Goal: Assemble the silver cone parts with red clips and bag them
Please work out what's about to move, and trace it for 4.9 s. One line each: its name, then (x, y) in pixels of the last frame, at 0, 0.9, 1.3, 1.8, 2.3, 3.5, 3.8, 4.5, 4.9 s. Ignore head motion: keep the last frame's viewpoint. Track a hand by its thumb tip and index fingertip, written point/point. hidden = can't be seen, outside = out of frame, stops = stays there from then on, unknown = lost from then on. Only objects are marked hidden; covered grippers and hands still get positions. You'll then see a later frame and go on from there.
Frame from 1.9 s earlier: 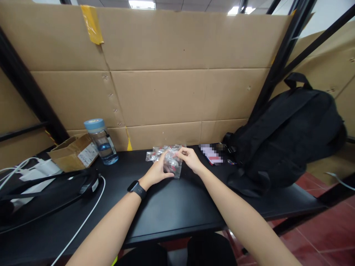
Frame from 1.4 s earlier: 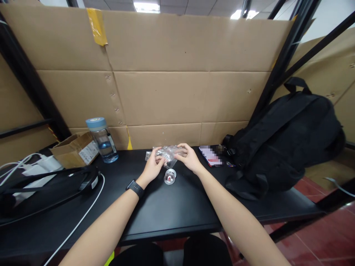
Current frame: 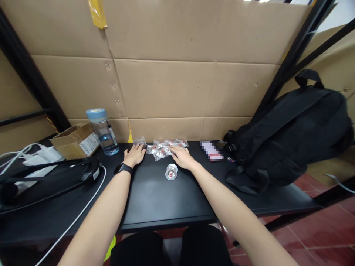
small clear plastic bag: hidden (173, 156) (177, 147) (165, 139) (139, 143) (135, 142) stops
small clear plastic bag: hidden hidden hidden hidden hidden (175, 151) (174, 152) (172, 156) (168, 155)
silver cone with red clip: hidden hidden hidden hidden hidden hidden hidden (170, 164) (163, 171)
left hand: (145, 150)/(145, 147) (141, 149)/(143, 146) (148, 150)/(151, 143) (162, 149)/(165, 148) (143, 150)/(145, 147) (151, 147)/(153, 143) (170, 158)/(170, 147) (170, 153)/(170, 151) (165, 148)/(163, 143)
right hand: (174, 156)/(168, 151) (174, 151)/(174, 154) (185, 140)/(184, 143) (180, 143)/(179, 143) (168, 155)/(163, 155) (178, 150)/(175, 150) (180, 145)/(176, 146) (177, 147)/(178, 146) (174, 150)/(175, 150)

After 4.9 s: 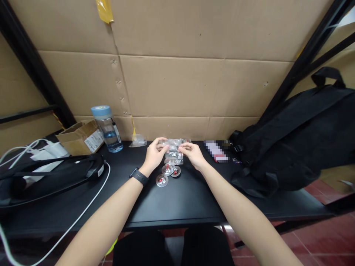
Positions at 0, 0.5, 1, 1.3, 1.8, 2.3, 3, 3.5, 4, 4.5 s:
small clear plastic bag: (174, 154) (177, 149) (177, 148) (162, 138) (139, 141) stops
small clear plastic bag: hidden hidden hidden hidden hidden (184, 147) (177, 156) (175, 149) (174, 150) (175, 147)
left hand: (169, 146)/(167, 141) (178, 158)/(177, 148) (172, 155)/(175, 157) (159, 147)/(162, 149) (141, 147)/(141, 145) (157, 153)/(161, 146) (174, 150)/(177, 148) (171, 150)/(168, 141) (169, 153)/(170, 142) (172, 158)/(175, 154)
right hand: (178, 149)/(179, 148) (180, 146)/(184, 149) (179, 150)/(176, 148) (182, 148)/(183, 136) (182, 150)/(180, 144) (182, 152)/(179, 147) (176, 152)/(176, 151) (182, 145)/(182, 144) (179, 150)/(178, 144) (179, 151)/(180, 139)

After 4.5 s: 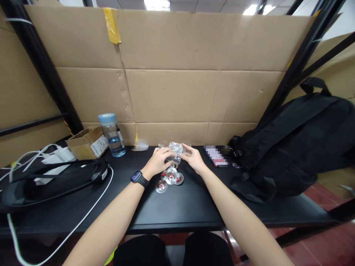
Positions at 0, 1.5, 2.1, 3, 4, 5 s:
small clear plastic bag: (175, 151) (144, 144) (144, 144) (143, 143) stops
small clear plastic bag: hidden (183, 153) (176, 159) (174, 157) (177, 160) (175, 149)
left hand: (173, 162)/(176, 158) (143, 147)/(145, 147) (145, 147)/(147, 143) (141, 149)/(142, 139) (174, 167)/(178, 154) (173, 159)/(176, 157)
right hand: (179, 156)/(181, 144) (180, 157)/(177, 154) (174, 159)/(171, 158) (178, 162)/(174, 157) (178, 153)/(180, 156) (179, 153)/(182, 148)

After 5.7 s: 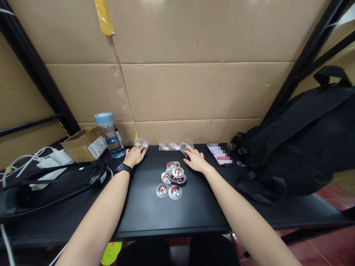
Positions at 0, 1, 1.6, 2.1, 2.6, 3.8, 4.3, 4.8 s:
small clear plastic bag: (187, 148) (178, 163) (175, 156) (174, 147) (140, 145) (142, 144) (142, 144) hidden
small clear plastic bag: hidden hidden hidden hidden (183, 147) (176, 161) (181, 148) (140, 140)
left hand: (145, 150)/(147, 149) (176, 169)/(179, 153) (174, 155)/(174, 155) (174, 160)/(179, 158) (141, 152)/(145, 149) (176, 165)/(178, 155) (178, 162)/(180, 154) (140, 146)/(142, 145)
right hand: (185, 159)/(183, 151) (179, 154)/(179, 154) (179, 156)/(180, 150) (180, 151)/(180, 154) (185, 153)/(183, 147) (177, 151)/(179, 154) (183, 142)/(186, 144) (183, 150)/(182, 148)

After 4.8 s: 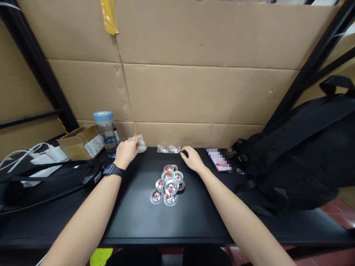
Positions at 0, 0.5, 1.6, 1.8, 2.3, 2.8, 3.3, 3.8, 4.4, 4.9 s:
small clear plastic bag: (175, 149) (179, 151) (181, 157) (175, 157) (173, 161) (177, 155) (146, 141) (137, 144) stops
left hand: (138, 147)/(140, 146) (145, 152)/(145, 151) (140, 151)/(141, 143) (141, 151)/(142, 141) (143, 147)/(143, 139) (177, 172)/(180, 160) (149, 149)/(151, 150) (137, 153)/(141, 149) (143, 148)/(143, 149) (144, 148)/(144, 150)
right hand: (181, 153)/(180, 152) (180, 156)/(180, 154) (183, 151)/(181, 153) (179, 150)/(177, 152) (176, 151)/(174, 154) (181, 146)/(182, 144) (183, 146)/(182, 147) (174, 156)/(171, 155) (167, 158)/(166, 154) (169, 156)/(166, 153)

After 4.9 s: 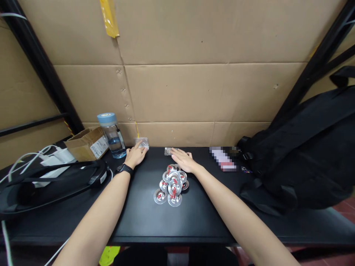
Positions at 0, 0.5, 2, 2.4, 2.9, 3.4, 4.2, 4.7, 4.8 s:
small clear plastic bag: (169, 151) (183, 155) (176, 161) (172, 157) (171, 152) (174, 150) (146, 146) stops
left hand: (147, 149)/(147, 150) (149, 151)/(150, 152) (174, 164)/(175, 166) (173, 157)/(173, 160) (170, 151)/(169, 148) (172, 157)/(171, 152) (144, 152)/(146, 151) (151, 151)/(150, 152) (151, 151)/(150, 151)
right hand: (172, 156)/(169, 152) (184, 160)/(181, 156) (177, 154)/(176, 156) (177, 154)/(177, 151) (177, 155)/(179, 153) (180, 153)/(183, 153) (178, 157)/(179, 158) (176, 166)/(174, 165) (175, 169)/(173, 167)

